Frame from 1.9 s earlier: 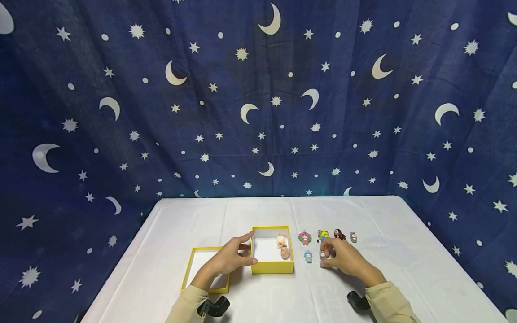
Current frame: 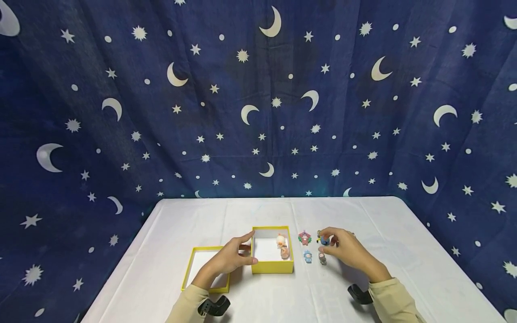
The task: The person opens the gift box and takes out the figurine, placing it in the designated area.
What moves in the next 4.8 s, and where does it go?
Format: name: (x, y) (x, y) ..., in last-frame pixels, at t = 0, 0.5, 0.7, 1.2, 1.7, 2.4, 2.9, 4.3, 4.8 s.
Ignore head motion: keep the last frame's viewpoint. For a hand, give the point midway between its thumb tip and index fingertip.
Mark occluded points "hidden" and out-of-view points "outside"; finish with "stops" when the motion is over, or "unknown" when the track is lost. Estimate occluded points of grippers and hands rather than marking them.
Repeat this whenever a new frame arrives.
orange-tan animal figurine: (285, 253) (285, 253) (285, 253) (285, 253) (285, 253) (285, 253) (285, 253) (283, 252) (283, 239)
right hand: (321, 244) (314, 241) (309, 240) (297, 239) (289, 242) (283, 248) (283, 251) (286, 253) (283, 241)

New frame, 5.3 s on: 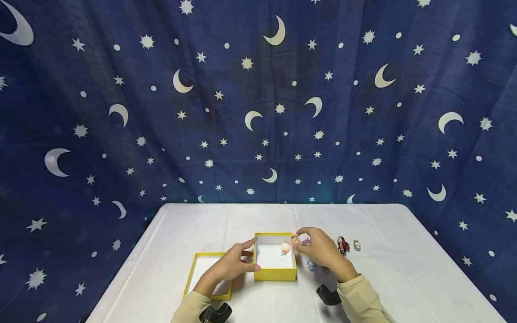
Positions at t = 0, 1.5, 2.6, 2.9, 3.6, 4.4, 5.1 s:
orange-tan animal figurine: (296, 240) (305, 232) (317, 223) (321, 220) (322, 219) (319, 220) (327, 225)
right hand: (296, 242) (306, 231) (319, 221) (322, 217) (323, 219) (321, 222) (328, 226)

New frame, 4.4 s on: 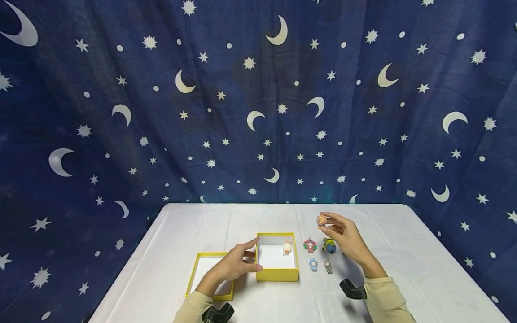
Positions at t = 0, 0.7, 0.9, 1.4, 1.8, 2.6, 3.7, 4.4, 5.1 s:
orange-tan animal figurine: (322, 221) (329, 225) (332, 228) (338, 236) (341, 242) (341, 258) (342, 264) stops
right hand: (323, 222) (330, 226) (333, 229) (340, 236) (343, 244) (344, 261) (344, 267) (346, 255) (328, 242)

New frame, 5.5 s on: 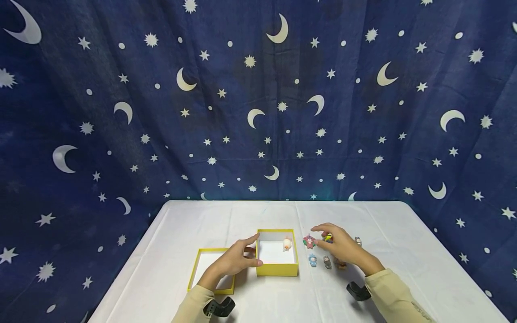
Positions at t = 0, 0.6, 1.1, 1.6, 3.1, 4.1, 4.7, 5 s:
right hand: (315, 237) (294, 236) (285, 246) (286, 246) (289, 247) (284, 250) stops

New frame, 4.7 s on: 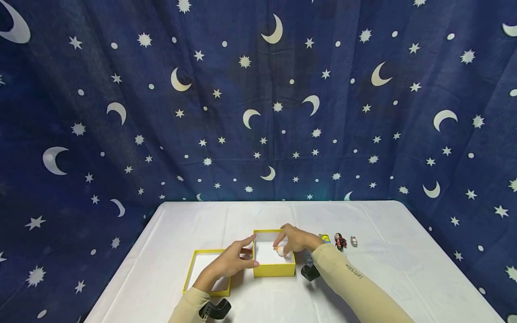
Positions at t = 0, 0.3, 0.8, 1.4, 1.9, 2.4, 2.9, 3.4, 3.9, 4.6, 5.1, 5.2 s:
round white and pink figurine: (280, 251) (280, 251) (280, 250) (280, 250) (279, 246) (280, 240) (285, 234) (292, 231) (304, 232) (316, 236) (323, 237) (326, 237)
right hand: (281, 254) (281, 254) (282, 254) (281, 254) (280, 248) (280, 240) (284, 235) (291, 231) (303, 232) (315, 236) (324, 236) (326, 237)

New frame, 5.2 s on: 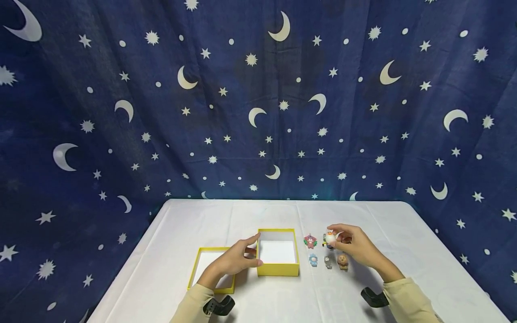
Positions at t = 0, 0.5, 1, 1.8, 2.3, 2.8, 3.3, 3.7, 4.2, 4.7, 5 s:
round white and pink figurine: (330, 237) (340, 239) (349, 242) (360, 254) (360, 260) (359, 261) (359, 262) (360, 262) (358, 261) stops
right hand: (331, 237) (340, 238) (351, 242) (361, 255) (362, 261) stops

